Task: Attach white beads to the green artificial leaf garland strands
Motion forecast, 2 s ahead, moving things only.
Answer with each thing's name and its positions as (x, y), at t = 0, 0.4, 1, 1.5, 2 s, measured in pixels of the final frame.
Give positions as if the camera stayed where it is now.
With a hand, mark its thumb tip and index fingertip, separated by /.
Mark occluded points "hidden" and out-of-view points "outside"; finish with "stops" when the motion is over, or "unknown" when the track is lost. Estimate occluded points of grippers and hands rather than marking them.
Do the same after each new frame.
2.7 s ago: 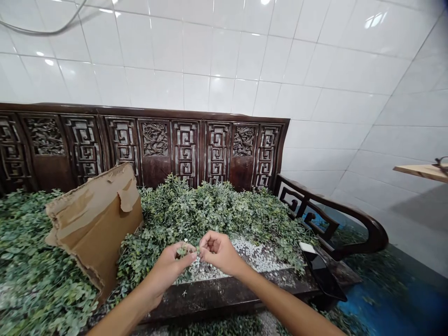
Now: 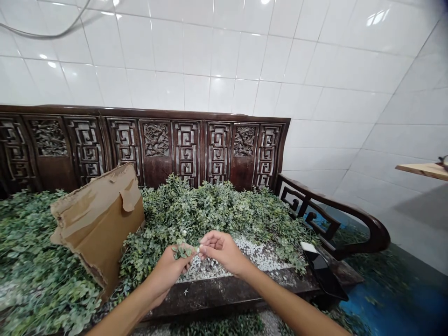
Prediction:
small white bead: (198, 249) (200, 251) (200, 255) (202, 259) (202, 261)
left hand: (200, 250)/(193, 253) (202, 253)/(191, 255) (200, 258)/(190, 257) stops
right hand: (200, 249)/(198, 245) (201, 253)/(200, 253) (203, 256)/(202, 257) (204, 261)/(204, 260) (202, 262)/(201, 262)

